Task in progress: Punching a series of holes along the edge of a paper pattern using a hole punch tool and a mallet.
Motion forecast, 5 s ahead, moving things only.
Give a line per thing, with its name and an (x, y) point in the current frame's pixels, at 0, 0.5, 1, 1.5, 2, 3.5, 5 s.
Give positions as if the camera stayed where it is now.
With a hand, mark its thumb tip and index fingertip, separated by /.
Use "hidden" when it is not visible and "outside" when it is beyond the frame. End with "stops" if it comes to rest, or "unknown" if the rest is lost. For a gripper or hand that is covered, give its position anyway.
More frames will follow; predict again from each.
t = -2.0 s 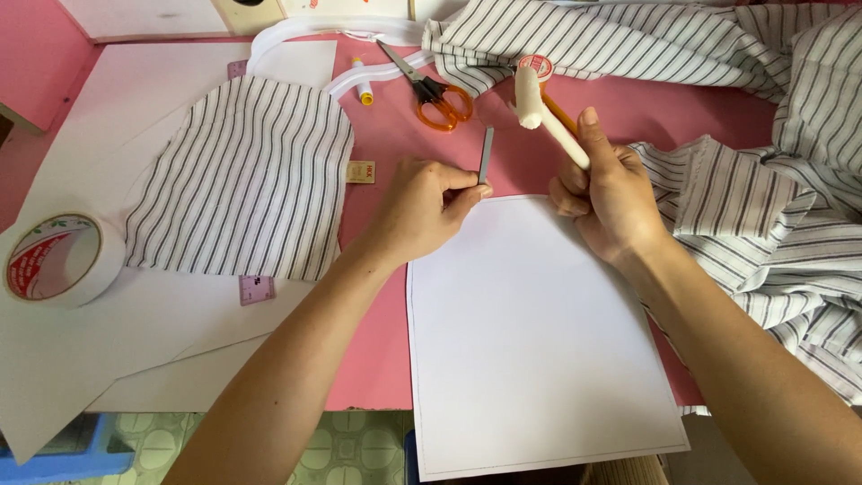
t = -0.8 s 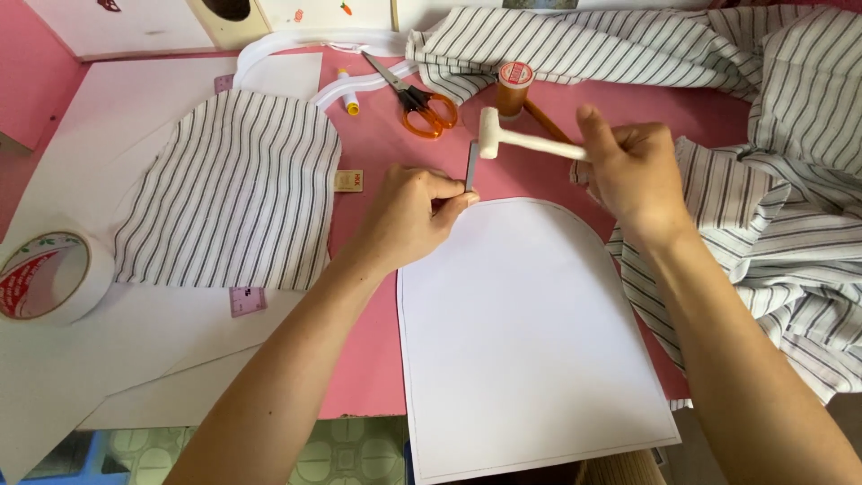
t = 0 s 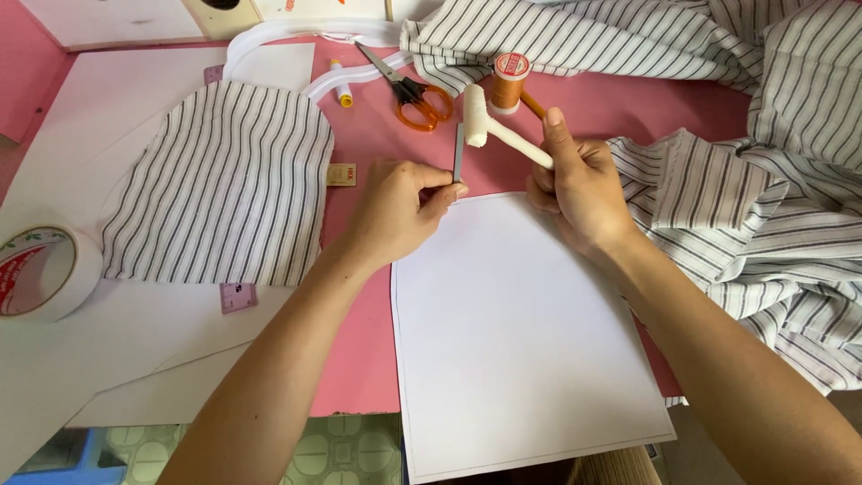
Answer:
small wooden mallet: (509, 137) (507, 138) (507, 134) (508, 135) (543, 122) (495, 147) (499, 135)
metal hole punch tool: (458, 160) (461, 161) (463, 163) (461, 162) (466, 165) (456, 170) (434, 146)
left hand: (455, 189)/(459, 199) (455, 191)/(459, 200) (454, 189)/(460, 200) (452, 189)/(456, 202) (466, 187)/(428, 211) (451, 189)/(461, 188) (444, 182)/(452, 181)
right hand: (551, 105)/(550, 181) (547, 107)/(546, 181) (547, 104)/(548, 182) (547, 103)/(547, 182) (566, 99)/(591, 153) (540, 114)/(544, 184) (545, 110)/(547, 177)

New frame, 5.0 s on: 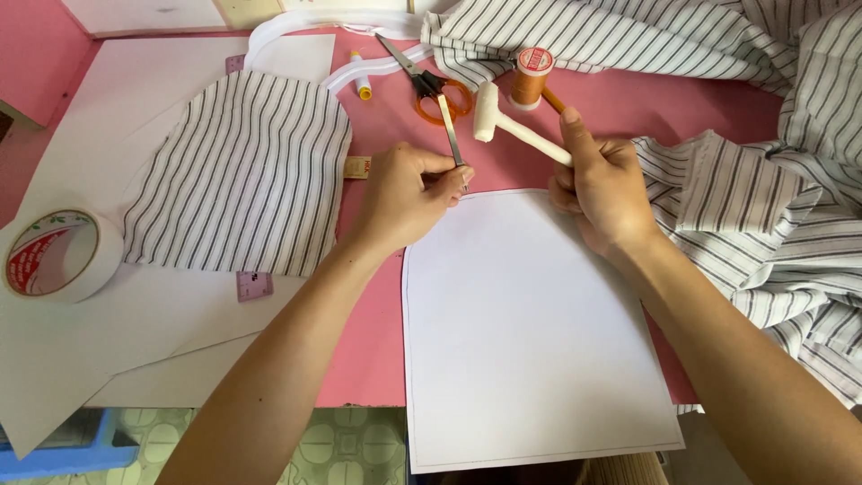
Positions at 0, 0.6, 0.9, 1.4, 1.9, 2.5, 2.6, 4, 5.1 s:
small wooden mallet: (520, 131) (517, 137) (518, 136) (572, 101) (503, 153) (506, 146) (506, 146) (542, 110) (502, 147)
metal hole punch tool: (453, 140) (469, 156) (471, 158) (475, 160) (456, 152) (464, 167) (464, 167) (472, 159) (462, 168)
left hand: (462, 176)/(469, 176) (465, 183)/(471, 170) (465, 184)/(475, 178) (476, 182)/(429, 201) (463, 179)/(466, 176) (463, 182)/(471, 175) (463, 183)/(471, 175) (460, 188)/(470, 187) (460, 184)/(464, 172)
right hand: (568, 106)/(568, 175) (561, 107)/(564, 178) (562, 107)/(568, 179) (612, 78)/(650, 144) (547, 119)/(557, 185) (552, 116)/(560, 186) (552, 115)/(560, 185) (587, 77)/(604, 174) (545, 117)/(559, 190)

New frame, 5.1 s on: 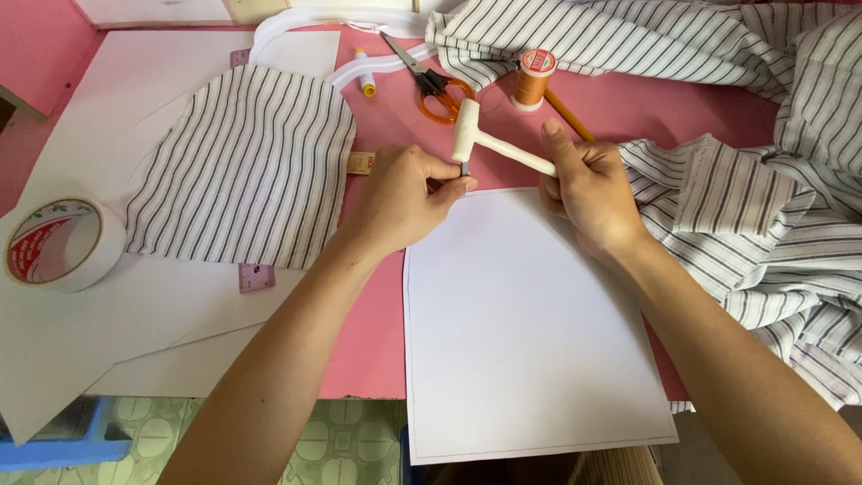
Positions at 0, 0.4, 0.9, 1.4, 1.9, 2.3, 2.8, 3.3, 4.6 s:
small wooden mallet: (504, 147) (504, 147) (505, 145) (513, 136) (510, 137) (511, 136) (510, 138) (507, 141) (799, 13)
metal hole punch tool: (465, 167) (465, 167) (466, 166) (469, 157) (469, 159) (467, 158) (465, 158) (455, 163) (475, 185)
left hand: (462, 183)/(466, 171) (463, 184)/(470, 171) (461, 184)/(469, 176) (465, 182)/(475, 175) (458, 186)/(469, 176) (457, 186)/(465, 176) (457, 185)/(465, 173) (447, 192)/(455, 185) (475, 223)/(473, 228)
right hand: (547, 119)/(559, 190) (549, 120)/(561, 192) (548, 118)/(555, 190) (553, 114)/(559, 186) (552, 113)/(556, 189) (552, 112)/(558, 188) (552, 113)/(557, 187) (551, 118)/(558, 185) (733, 40)/(726, 141)

